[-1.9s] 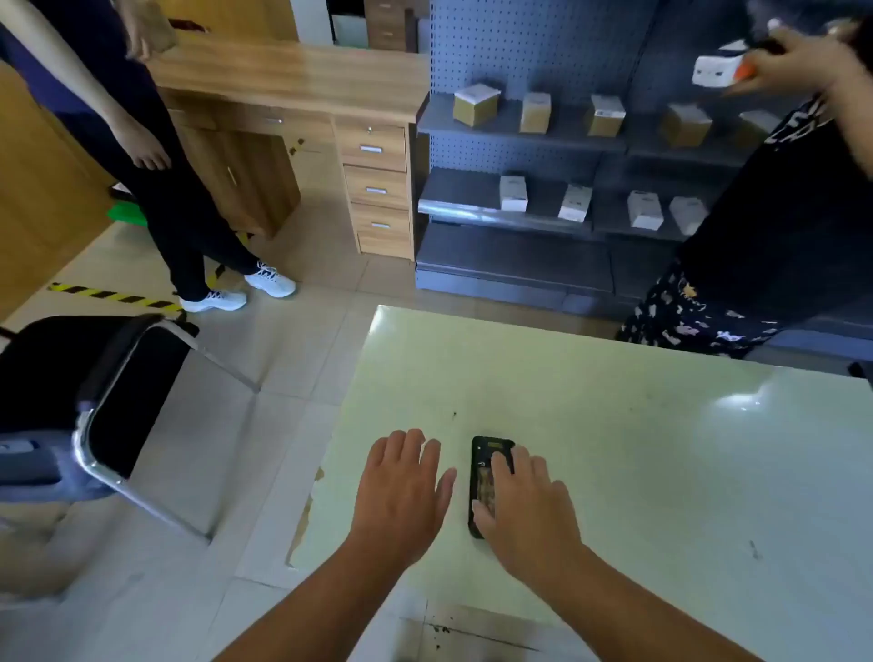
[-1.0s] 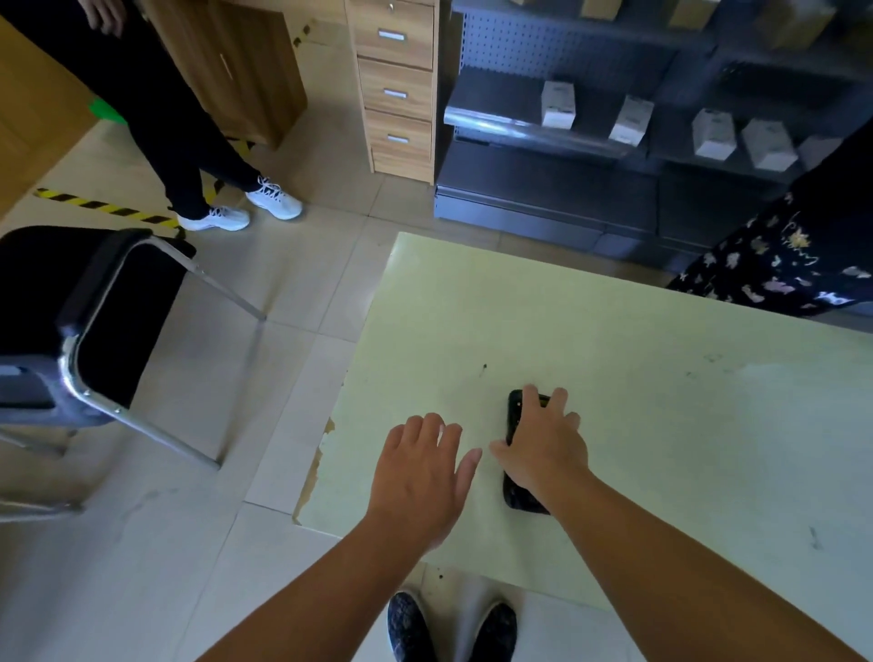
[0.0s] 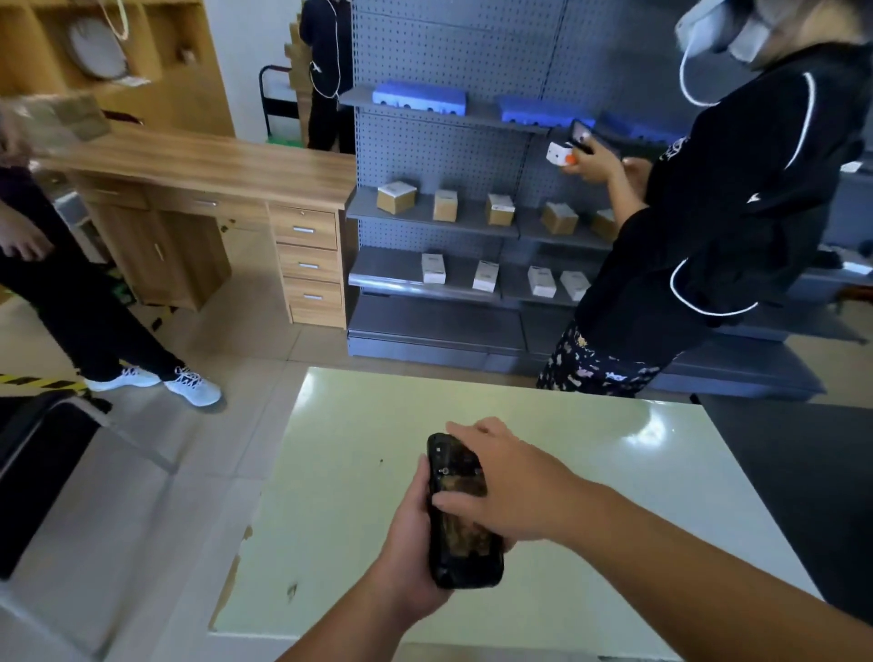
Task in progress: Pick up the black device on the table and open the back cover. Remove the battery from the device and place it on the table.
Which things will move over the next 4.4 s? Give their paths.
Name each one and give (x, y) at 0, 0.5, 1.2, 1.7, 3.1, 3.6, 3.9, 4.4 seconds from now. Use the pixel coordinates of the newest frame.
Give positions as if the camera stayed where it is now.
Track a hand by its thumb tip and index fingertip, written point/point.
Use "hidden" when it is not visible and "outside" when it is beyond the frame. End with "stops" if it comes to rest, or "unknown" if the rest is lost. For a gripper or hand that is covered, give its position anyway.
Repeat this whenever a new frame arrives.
black handheld device: (464, 510) (468, 534) (474, 551) (465, 551) (453, 553) (442, 559) (427, 558) (396, 528)
black back cover with worn brown patch: (465, 519) (469, 538) (476, 561) (465, 560) (456, 557) (453, 564) (484, 473) (467, 515)
black rectangular battery: hidden hidden hidden hidden hidden hidden (429, 563) (399, 540)
left hand: (434, 451)/(492, 461) (449, 463)/(517, 484) (450, 477)/(514, 496) (434, 485)/(486, 495) (418, 493)/(473, 507) (409, 496)/(467, 512) (398, 497)/(455, 508) (367, 492)/(414, 489)
right hand: (437, 491)/(442, 427) (487, 471)/(459, 446) (438, 494)/(435, 453) (439, 491)/(424, 469) (473, 502)/(461, 510) (450, 524)/(438, 510) (487, 443)/(469, 428) (467, 495)/(455, 491)

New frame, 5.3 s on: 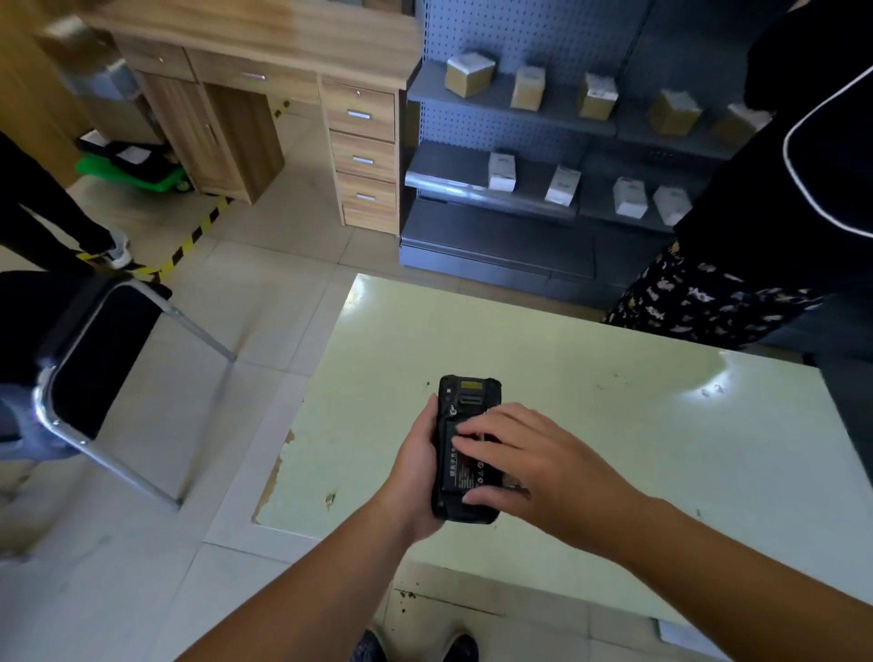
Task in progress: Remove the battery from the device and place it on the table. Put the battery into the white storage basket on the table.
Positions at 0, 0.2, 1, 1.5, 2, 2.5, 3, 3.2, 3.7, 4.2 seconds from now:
black handheld device: (467, 449) (469, 451) (472, 454) (483, 462) (464, 490) (455, 468) (455, 451) stops
black rectangular battery: (468, 460) (470, 464) (484, 467) (496, 473) (585, 485) (633, 519) (736, 527) (866, 557) outside outside
left hand: (440, 398)/(493, 424) (439, 401)/(495, 426) (441, 412)/(504, 431) (459, 413)/(508, 431) (493, 472)/(449, 450) (483, 464)/(431, 435) (580, 533)/(564, 502) (666, 551)/(653, 522) outside outside
right hand: (470, 495)/(458, 443) (475, 489)/(467, 441) (454, 475)/(468, 454) (481, 505)/(486, 449) (563, 506)/(578, 460) (610, 537)/(627, 494) (715, 550)/(739, 501) (843, 578)/outside outside outside

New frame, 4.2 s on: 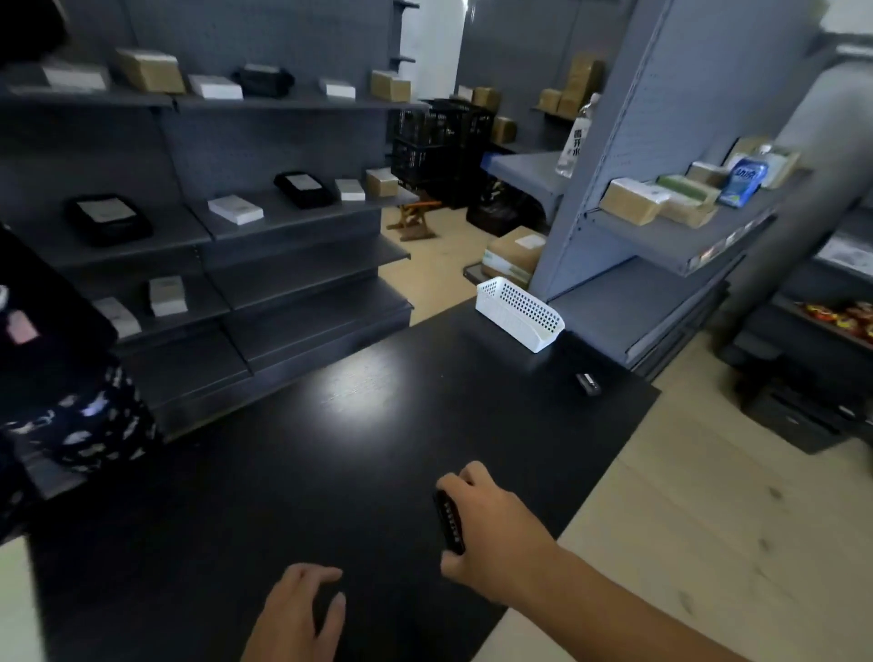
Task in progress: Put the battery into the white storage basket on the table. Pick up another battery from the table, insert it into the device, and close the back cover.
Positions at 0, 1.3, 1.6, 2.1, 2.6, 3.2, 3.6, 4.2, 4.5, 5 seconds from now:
black rectangular battery: (450, 523) (599, 318) (567, 310) (520, 328) (523, 327) (523, 327) (523, 327) hidden hidden hidden
black rectangular battery: (588, 384) (588, 384) (588, 384) (588, 384) (588, 384) (585, 383) (551, 365) (447, 468) (332, 583) outside
left hand: (348, 599)/(347, 575) (555, 329)/(542, 323) (544, 321)/(531, 317) (518, 337)/(506, 337) (531, 344)/(520, 344) (538, 377)/(524, 377) (534, 385)/(508, 383) (422, 567)/(377, 565) outside outside
right hand: (439, 555)/(440, 493) (603, 329)/(590, 312) (571, 322)/(561, 307) (524, 334)/(515, 323) (572, 334)/(563, 320) (597, 386)/(568, 373) (563, 371)/(533, 358) (464, 487)/(426, 475) (350, 614)/(303, 597) outside

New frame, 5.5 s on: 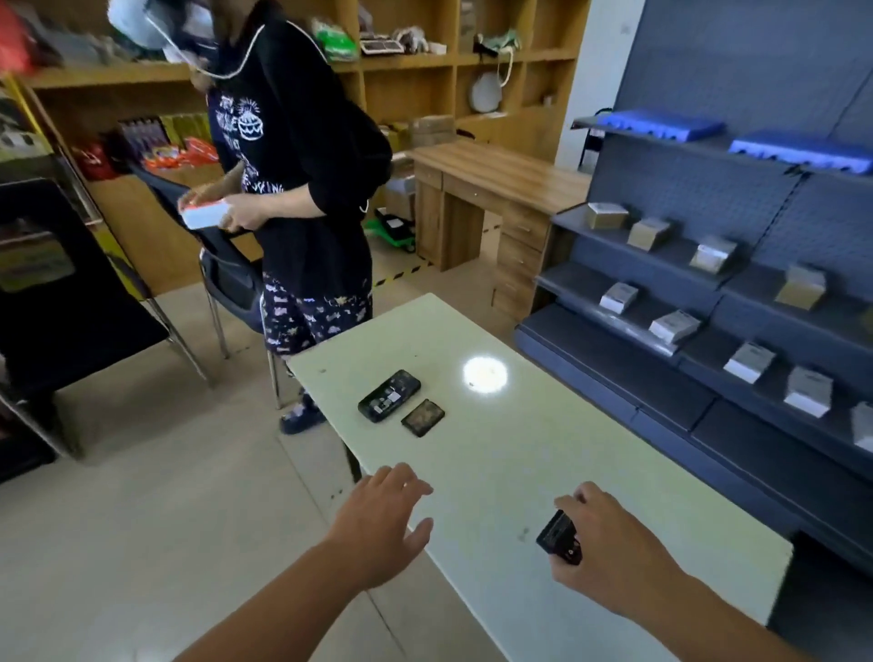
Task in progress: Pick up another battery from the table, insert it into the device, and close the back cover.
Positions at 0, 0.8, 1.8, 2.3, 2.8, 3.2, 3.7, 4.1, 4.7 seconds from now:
black handheld device: (389, 394) (389, 394) (389, 396) (390, 370) (393, 342) (394, 345) (391, 340) (388, 338) (383, 358)
black rectangular battery: (559, 536) (420, 388) (410, 390) (400, 354) (384, 338) (384, 340) (386, 338) (383, 334) (378, 359)
left hand: (435, 515)/(434, 483) (366, 375)/(368, 379) (401, 399)/(386, 378) (399, 364)/(405, 366) (395, 310)/(416, 331) (393, 308)/(419, 340) (391, 308)/(413, 330) (387, 308)/(410, 328) (383, 327)/(407, 348)
right hand: (546, 551)/(550, 514) (414, 390)/(422, 374) (399, 389)/(416, 376) (390, 357)/(403, 336) (369, 346)/(382, 332) (372, 350)/(381, 336) (382, 338)/(385, 332) (383, 326)/(389, 321) (405, 428)/(436, 400)

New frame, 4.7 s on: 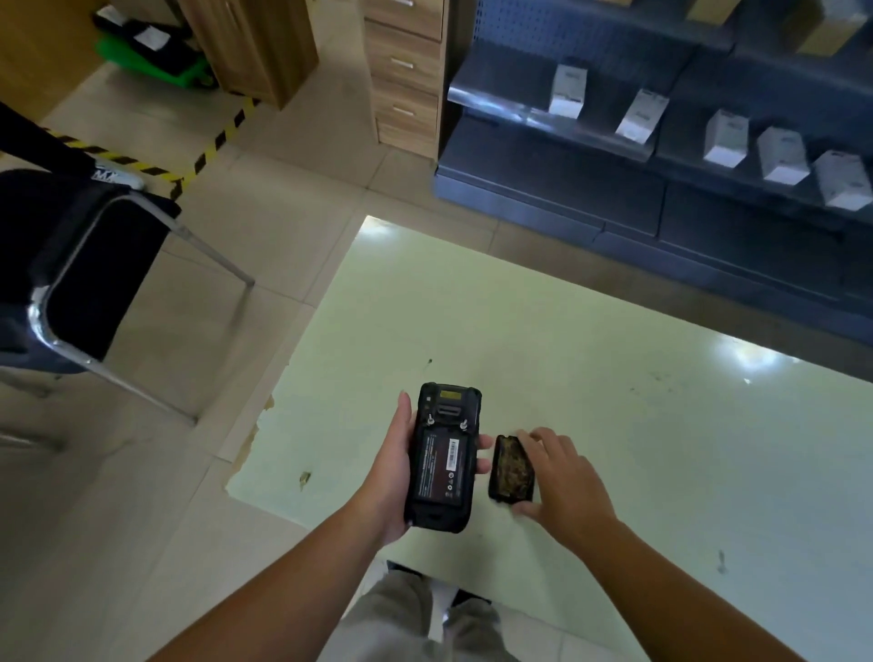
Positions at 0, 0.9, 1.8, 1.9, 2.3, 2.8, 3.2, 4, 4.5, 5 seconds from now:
black handheld device: (443, 457) (514, 446) (529, 449) (537, 455) (543, 448) (551, 473) (552, 470) (534, 468) (534, 478) (493, 459)
black back cover with worn brown patch: (511, 468) (521, 457) (549, 477) (552, 474) (543, 456) (545, 481) (546, 478) (530, 475) (531, 474) (490, 454)
left hand: (404, 393)/(472, 414) (468, 364)/(540, 387) (493, 371)/(559, 389) (496, 368)/(573, 394) (555, 404)/(566, 390) (553, 426)/(567, 418) (534, 418)/(560, 432) (507, 419)/(559, 434) (502, 392)/(558, 425) (447, 404)/(456, 424)
right hand: (508, 509)/(518, 435) (548, 432)/(539, 403) (577, 457)/(562, 424) (581, 455)/(567, 422) (567, 433)/(606, 368) (577, 432)/(565, 431) (583, 430)/(565, 440) (588, 439)/(565, 413) (501, 455)/(555, 380) (460, 444)/(505, 400)

